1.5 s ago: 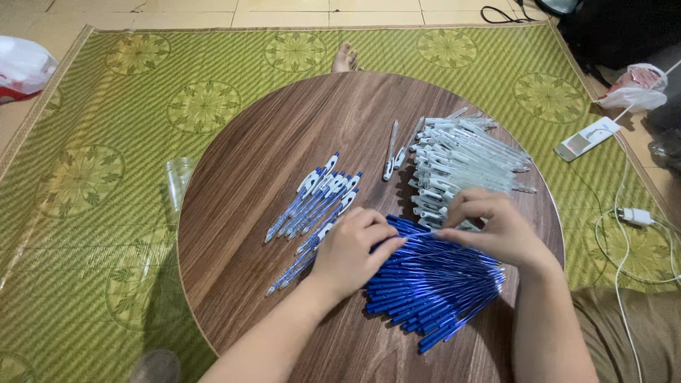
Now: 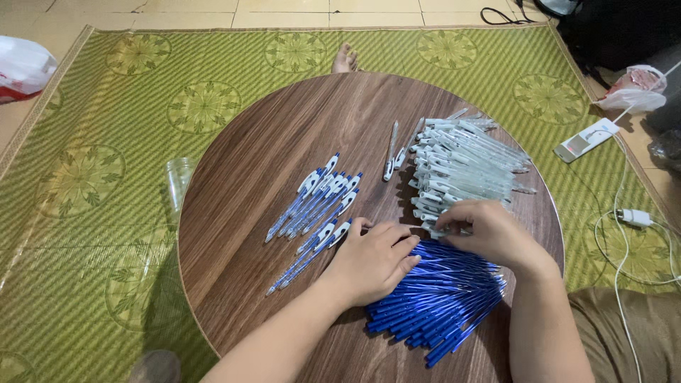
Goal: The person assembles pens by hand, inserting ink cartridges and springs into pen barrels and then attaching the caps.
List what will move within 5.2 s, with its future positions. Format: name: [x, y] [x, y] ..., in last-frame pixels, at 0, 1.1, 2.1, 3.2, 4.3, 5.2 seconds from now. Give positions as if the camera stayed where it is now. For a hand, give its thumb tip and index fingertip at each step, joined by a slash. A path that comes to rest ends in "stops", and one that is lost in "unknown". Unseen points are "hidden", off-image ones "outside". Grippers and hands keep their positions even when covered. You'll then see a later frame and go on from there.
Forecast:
clear pen with white clip: [312, 256] [312, 256] [330, 217] [430, 249] [476, 213] [484, 241]
blue ink refill: hidden hidden hidden hidden [418, 229] [436, 248]
left hand: [416, 259]/[418, 241] [346, 215]/[339, 209] [346, 206]/[334, 208] [388, 249]/[389, 234] [395, 239]/[418, 225] [401, 263]/[412, 257]
right hand: [446, 241]/[438, 230] [438, 236]/[435, 226] [430, 226]/[424, 217] [419, 254]/[405, 242] [420, 234]/[450, 222] [452, 240]/[463, 232]

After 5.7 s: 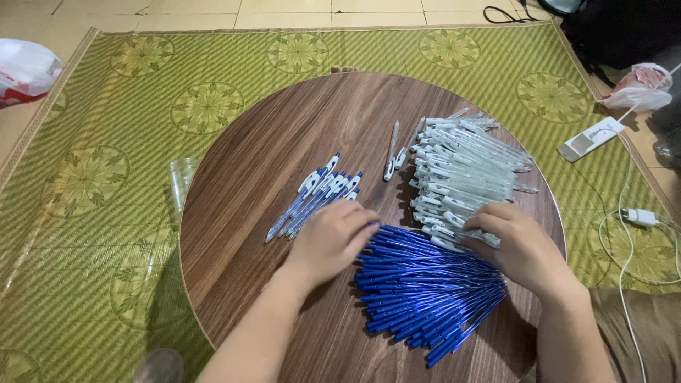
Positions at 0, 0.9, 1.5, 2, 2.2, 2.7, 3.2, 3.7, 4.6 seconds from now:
clear pen with white clip: [487, 240] [474, 253] [474, 253] [474, 253] [474, 253] hidden hidden hidden hidden
clear pen barrel with white clip: hidden hidden [464, 236] [467, 199] [401, 165] [397, 159] [386, 159] stops
clear pen with white clip: [347, 199] [347, 199] [347, 199] [347, 199] [347, 199] [331, 211] [355, 175] [415, 220] [445, 212]
left hand: [376, 229]/[376, 221] [388, 208]/[386, 207] [411, 230]/[414, 227] [346, 169]/[343, 166] [335, 197]/[327, 192] [346, 217]/[339, 204] [373, 195]/[360, 181] [370, 197]/[386, 200] [365, 193]/[371, 207]
right hand: [461, 242]/[466, 233] [460, 239]/[460, 231] [454, 245]/[452, 231] [443, 200]/[442, 187] [409, 170]/[407, 170] [400, 175]/[392, 172] [389, 206]/[382, 182] [411, 220]/[390, 210] [413, 211]/[410, 201]

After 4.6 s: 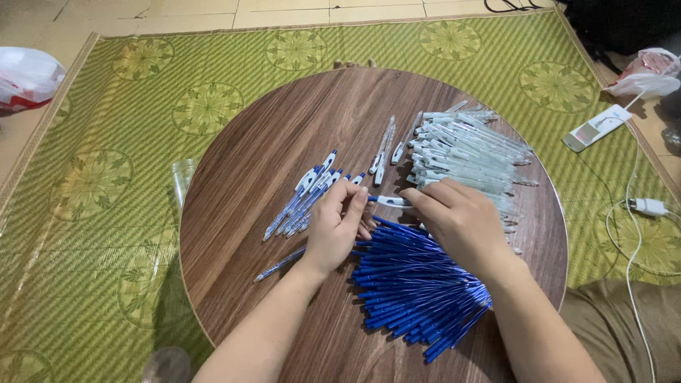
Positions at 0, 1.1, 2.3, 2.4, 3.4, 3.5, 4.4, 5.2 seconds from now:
bunch of blue ink refills: [420, 284] [420, 284] [420, 284] [420, 284] [430, 300] [431, 301] [417, 295] [419, 296]
clear pen with white clip: [420, 206] [471, 192] [489, 233] [488, 236] [489, 244] [487, 245] [481, 250] [481, 250]
blue ink refill: [375, 199] [412, 217] [419, 236] [423, 240] hidden hidden hidden hidden
left hand: [362, 189]/[368, 203] [397, 224]/[417, 213] [406, 257]/[408, 251] [410, 258]/[408, 245] [424, 257]/[427, 243] [424, 261]/[426, 245] [402, 228]/[410, 230] [388, 216]/[404, 219]
right hand: [410, 206]/[408, 196] [421, 221]/[444, 199] [466, 237]/[465, 222] [465, 248]/[465, 228] [475, 244]/[472, 237] [470, 246]/[468, 239] [445, 374]/[420, 296] [437, 382]/[401, 291]

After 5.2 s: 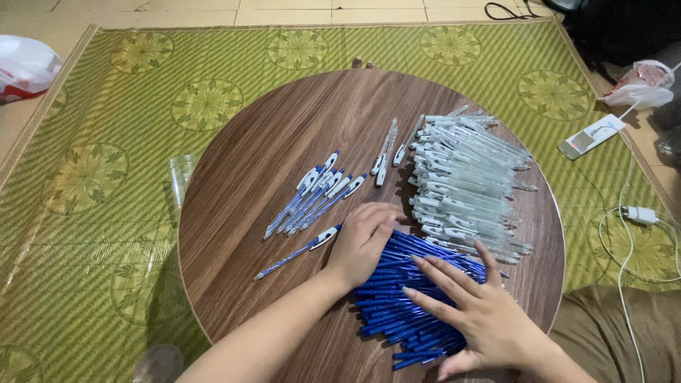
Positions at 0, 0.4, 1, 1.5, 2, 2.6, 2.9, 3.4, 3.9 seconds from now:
left hand: [391, 216]/[406, 220] [383, 218]/[403, 209] [376, 235]/[388, 213] [395, 245]/[398, 213] [375, 252]/[384, 217] [400, 302]/[400, 257] [398, 309]/[400, 278] [389, 363]/[382, 353] [392, 363]/[381, 353]
right hand: [438, 382]/[403, 291] [415, 367]/[392, 280] [417, 370]/[403, 275] [403, 366]/[397, 268] [435, 359]/[430, 261] [409, 357]/[395, 307] [425, 351]/[417, 311] [441, 353]/[448, 345] [465, 347]/[472, 341]

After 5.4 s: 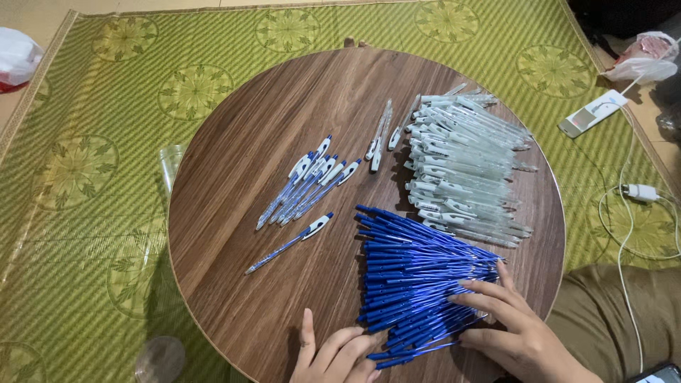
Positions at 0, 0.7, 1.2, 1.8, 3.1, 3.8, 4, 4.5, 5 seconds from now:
clear pen with white clip: [289, 243] [289, 243] [289, 243] [289, 243] [289, 243] [289, 243] [289, 243] [327, 203] [374, 197]
left hand: [379, 360]/[363, 372] [378, 358]/[362, 373] [374, 359]/[365, 368] [374, 362]/[366, 369] [373, 358]/[369, 370] [390, 364]/[375, 349] [346, 293]/[335, 277] [333, 212]/[320, 206] [357, 184]/[349, 193]
right hand: [467, 340]/[460, 337] [465, 339]/[453, 339] [457, 344]/[450, 338] [457, 343]/[457, 339] [461, 355]/[445, 343] [437, 348]/[435, 334] [445, 341]/[447, 317] [431, 263]/[432, 236] [400, 221]/[384, 192]

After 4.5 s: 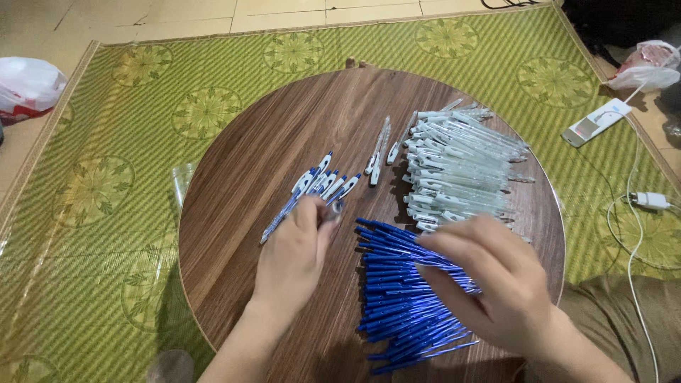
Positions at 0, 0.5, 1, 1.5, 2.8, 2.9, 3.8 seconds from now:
clear pen with white clip: [328, 213] [372, 207] [402, 216] [419, 224] [457, 227] [464, 224] [463, 215]
left hand: [334, 222]/[322, 216] [356, 195]/[350, 204] [375, 206]/[375, 206] [390, 219]/[394, 205] [390, 226]/[409, 216] [386, 222]/[405, 217] [374, 213]/[375, 203]
right hand: [423, 268]/[424, 243] [398, 230]/[381, 202] [413, 219]/[391, 206] [405, 223]/[393, 215] [414, 221]/[426, 210] [420, 217]/[434, 207] [442, 211]/[439, 196]

